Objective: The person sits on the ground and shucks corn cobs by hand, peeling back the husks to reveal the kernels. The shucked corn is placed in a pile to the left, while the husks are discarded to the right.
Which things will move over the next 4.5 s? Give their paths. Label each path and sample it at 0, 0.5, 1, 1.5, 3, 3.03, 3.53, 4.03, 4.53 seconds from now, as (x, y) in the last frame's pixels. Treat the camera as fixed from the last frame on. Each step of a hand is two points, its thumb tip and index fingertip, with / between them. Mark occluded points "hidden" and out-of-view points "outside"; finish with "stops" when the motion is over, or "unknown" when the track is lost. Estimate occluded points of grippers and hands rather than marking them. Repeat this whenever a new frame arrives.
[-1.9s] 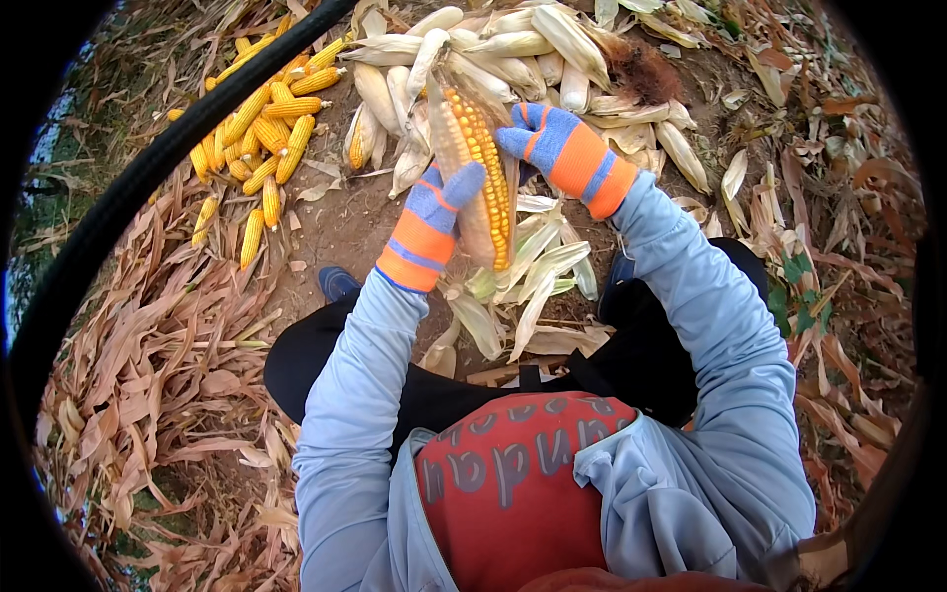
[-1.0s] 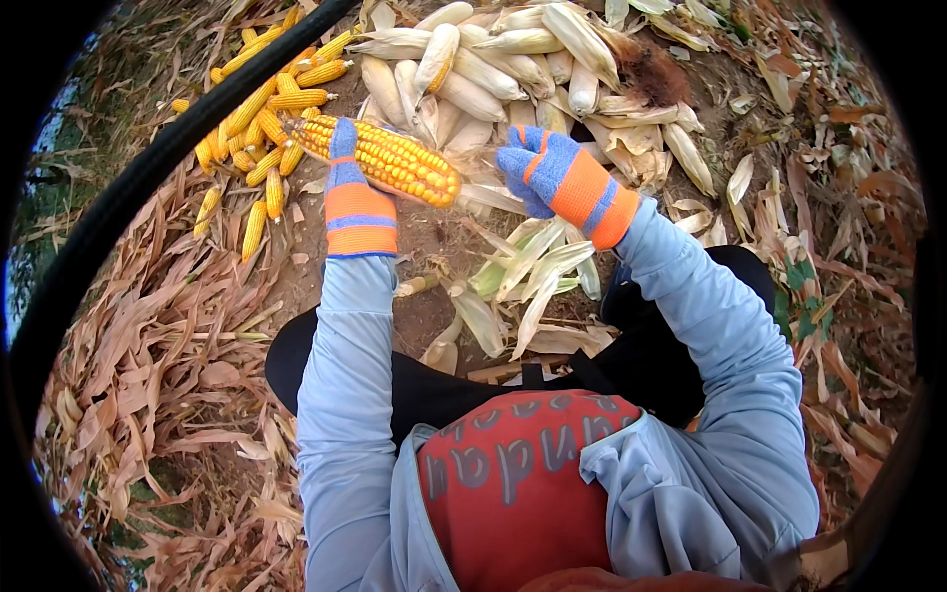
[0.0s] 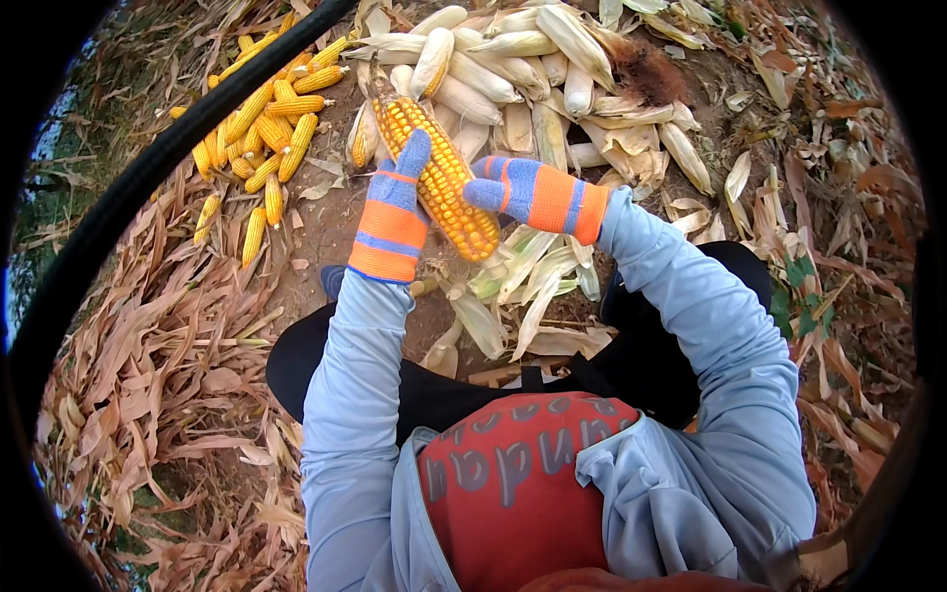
large yellow corn cob: (438, 178) (460, 175) (471, 176) (462, 186) (461, 172) (460, 171) (457, 168) (450, 175) (446, 175)
left hand: (412, 137)/(429, 135) (460, 153)/(452, 142) (471, 164)/(457, 146) (441, 160)/(454, 142) (416, 154)/(469, 148) (414, 154)/(465, 148) (409, 153)/(448, 143) (414, 155)/(454, 153) (407, 156)/(450, 154)
right hand: (465, 193)/(467, 194) (480, 162)/(483, 168) (498, 148)/(505, 155) (493, 140)/(490, 149) (481, 166)/(494, 163) (482, 165)/(495, 162) (481, 164)/(493, 166) (485, 155)/(497, 167) (485, 173)/(494, 173)

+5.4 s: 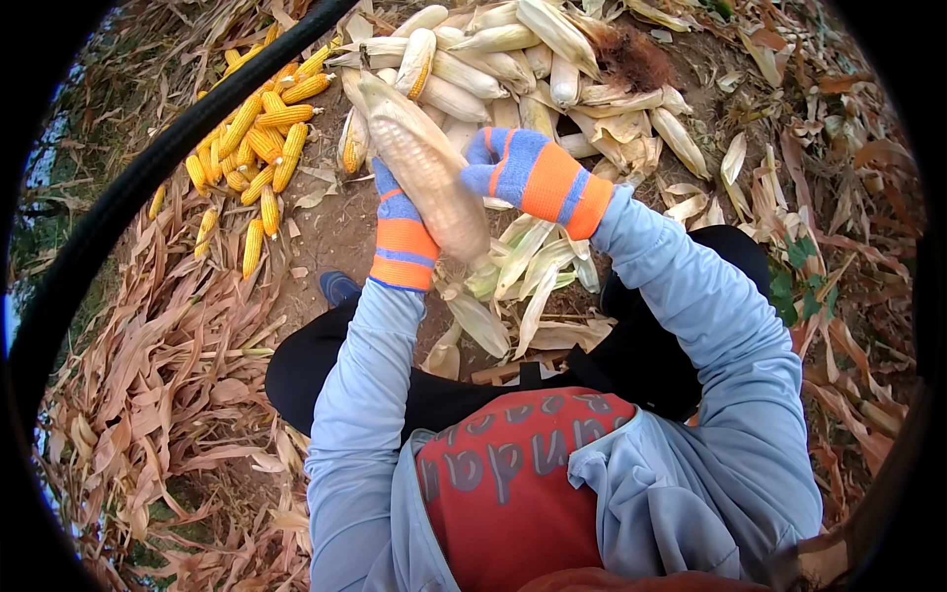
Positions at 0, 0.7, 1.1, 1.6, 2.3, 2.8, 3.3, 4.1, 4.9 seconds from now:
large yellow corn cob: (426, 175) (445, 176) (455, 173) (454, 173) (456, 176) (453, 176) (398, 179) (397, 173) (480, 175)
pale husk leaf: hidden hidden hidden (452, 133) (456, 139) (454, 134) (460, 139) (497, 232) hidden
left hand: (380, 160)/(410, 139) (382, 159)/(432, 156) (431, 156)/(444, 153) (462, 166)/(440, 152) (471, 172)/(439, 150) (458, 168)/(433, 154) (362, 158)/(388, 146) (354, 148)/(418, 152) (466, 168)/(468, 154)
right hand: (470, 178)/(483, 176) (469, 158)/(471, 165) (472, 168)/(474, 159) (473, 178)/(485, 163) (481, 177)/(494, 161) (482, 172)/(488, 161) (502, 129)/(504, 123) (517, 230)/(505, 216) (484, 149)/(493, 147)

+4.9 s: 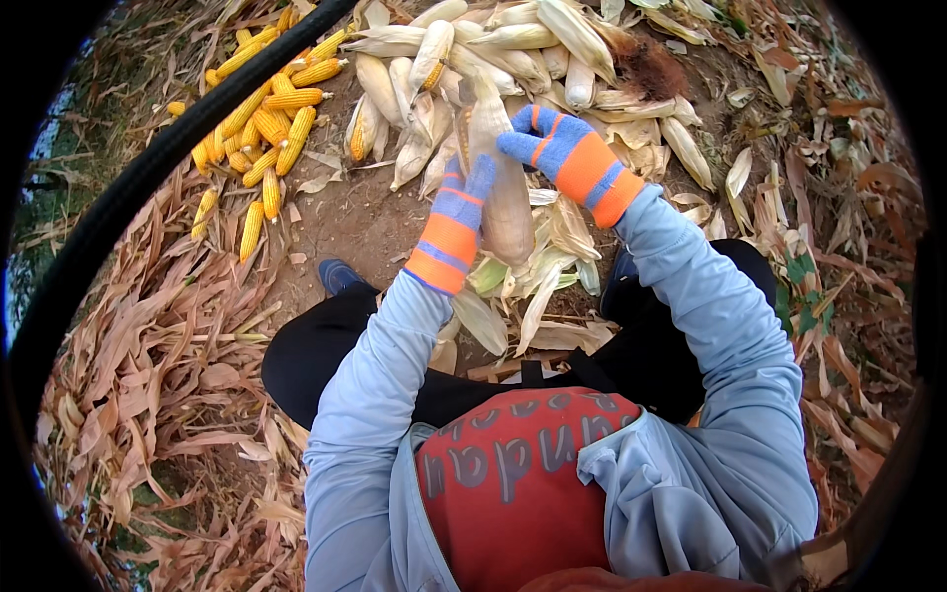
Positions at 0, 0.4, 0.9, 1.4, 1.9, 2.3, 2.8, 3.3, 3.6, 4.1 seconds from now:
large yellow corn cob: (497, 169) (492, 178) (497, 175) (429, 166) (384, 161) (409, 168) (412, 174) (426, 181) (424, 176) (402, 169)
broad cream husk leaf: (499, 160) (502, 163) (512, 156) (517, 158) (516, 202) (497, 227) hidden hidden hidden hidden
left hand: (483, 161)/(485, 148) (438, 146)/(480, 138) (456, 150)/(486, 147) (404, 149)/(404, 144) (369, 145)/(357, 144) (408, 140)/(375, 145) (409, 140)/(386, 148) (389, 148)/(422, 146) (373, 147)/(431, 143) (355, 144)/(411, 139)
right hand: (505, 143)/(513, 142) (513, 131)/(506, 133) (525, 118)/(517, 121) (538, 127)/(526, 133) (530, 172)/(530, 169) (490, 226)/(496, 200) (485, 234)/(486, 224) (485, 235)/(479, 231) (491, 228)/(486, 228) (527, 261)/(516, 244)

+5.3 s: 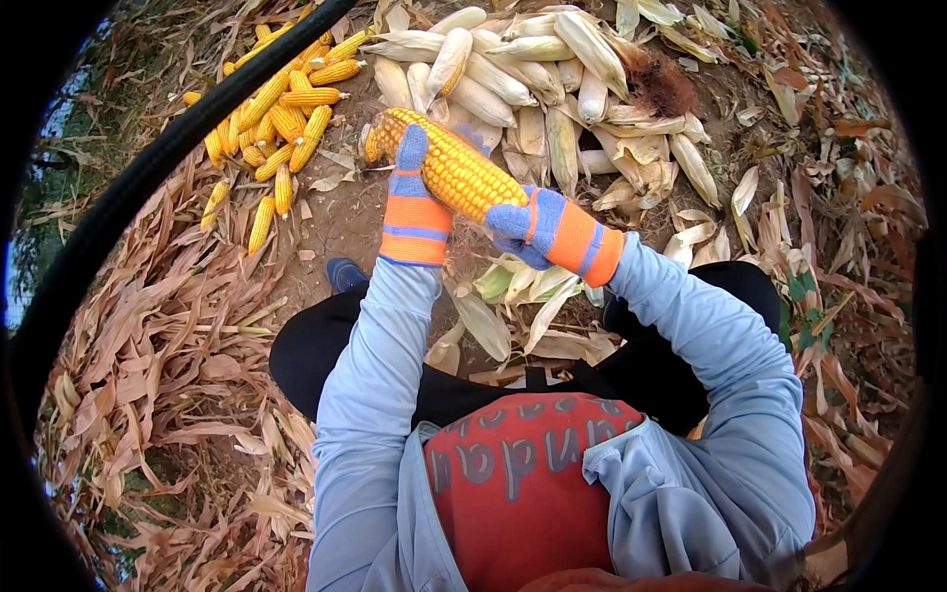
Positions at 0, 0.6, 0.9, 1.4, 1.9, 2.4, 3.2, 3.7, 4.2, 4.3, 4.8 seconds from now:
large yellow corn cob: (451, 164) (451, 166) (457, 152) (464, 158) (472, 163) (476, 159) (483, 147) (463, 159) (479, 156) (480, 156) (486, 145)
left hand: (410, 133)/(445, 127) (376, 130)/(442, 115) (379, 138)/(439, 119) (404, 131)/(433, 123) (448, 144)/(443, 161) (441, 144)/(451, 160) (422, 137)/(439, 132) (401, 146)/(439, 128) (441, 147)/(456, 172) (446, 146)/(456, 180) (446, 150)/(451, 164)
right hand: (490, 233)/(485, 210) (518, 194)/(487, 242) (486, 223)/(506, 188) (500, 224)/(520, 173) (505, 228)/(526, 182) (505, 222)/(529, 182) (555, 162)/(514, 198) (550, 163)/(507, 213) (532, 198)/(528, 186) (533, 193)/(531, 188) (562, 159)/(549, 197)

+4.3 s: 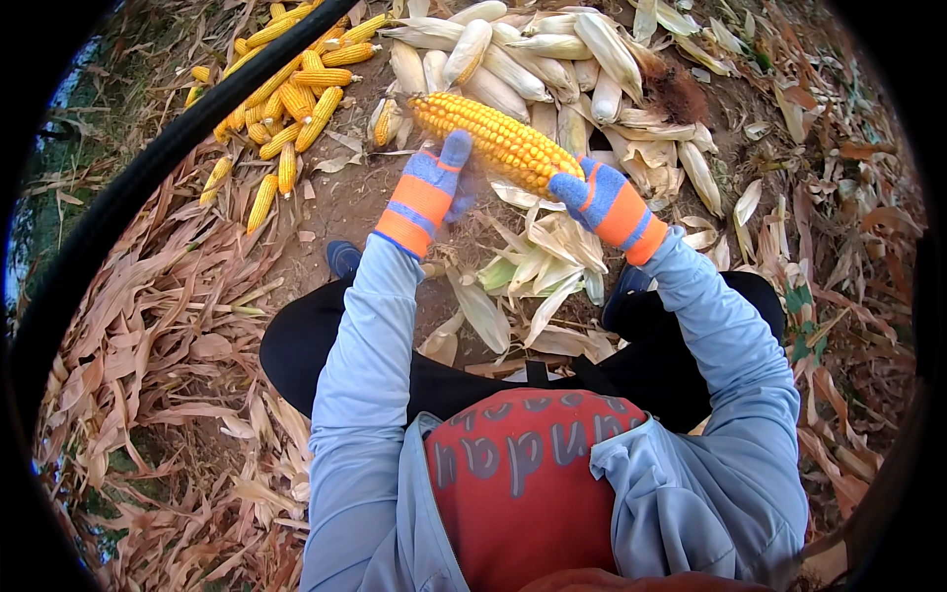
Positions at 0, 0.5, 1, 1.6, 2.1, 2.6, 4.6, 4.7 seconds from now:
large yellow corn cob: (497, 144) (504, 133) (546, 88) (510, 123) (519, 113) (487, 146) (564, 211) (562, 212)
tuft of brown corn silk: hidden (434, 132) (430, 151) (470, 147) (582, 241) (505, 198) (515, 221) (513, 222)
left hand: (464, 131)/(470, 166) (462, 135)/(466, 150) (435, 139)/(440, 147) (522, 159)/(518, 137) (587, 266)/(575, 259) (499, 144)/(514, 158) (534, 243)/(506, 253) (536, 245)/(509, 256)
right hand: (549, 184)/(545, 179) (580, 151)/(564, 189) (625, 119)/(551, 156) (590, 137)/(543, 192) (563, 157)/(563, 168) (545, 167)/(558, 145) (588, 185)/(599, 188) (588, 186)/(598, 186)

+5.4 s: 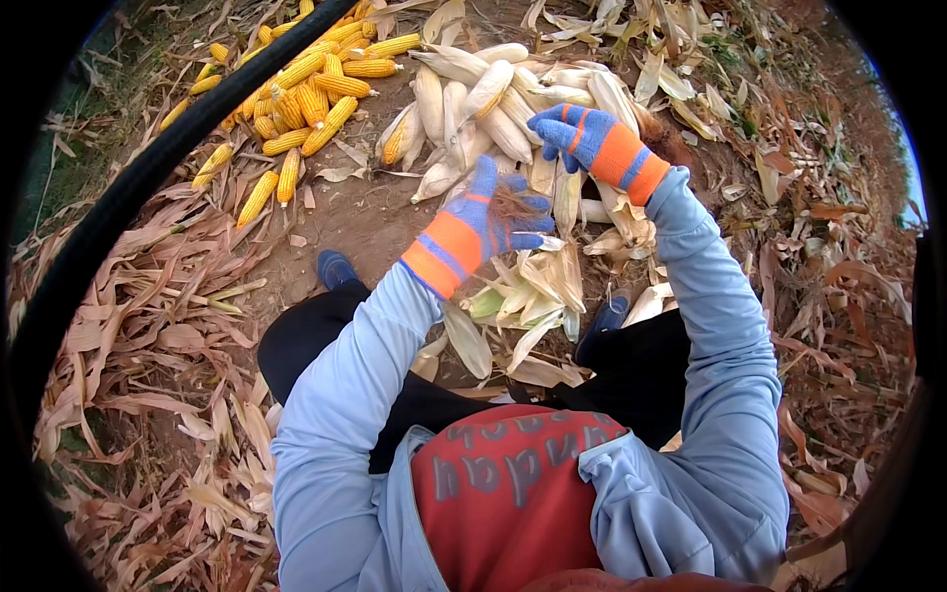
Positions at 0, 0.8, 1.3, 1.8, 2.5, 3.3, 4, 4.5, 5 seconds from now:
bunch of loose green and cream husks: (531, 292) (531, 292) (531, 292) (531, 292) (531, 292) (529, 354) (584, 334) (593, 289) (593, 289)
left hand: (479, 155)/(530, 179) (539, 205)/(549, 189) (512, 187)/(507, 177) (521, 189)/(515, 183) (514, 171)/(515, 167) (522, 157)/(522, 156) (508, 196)/(509, 194) (550, 247)/(554, 237) (545, 252)/(547, 239)
right hand: (540, 127)/(534, 130) (627, 149)/(631, 157) (709, 109)/(718, 114) (697, 133)/(711, 120) (617, 188)/(618, 171) (536, 330)/(528, 324) (551, 274)/(561, 274) (604, 233)/(616, 234) (565, 232)/(573, 243)

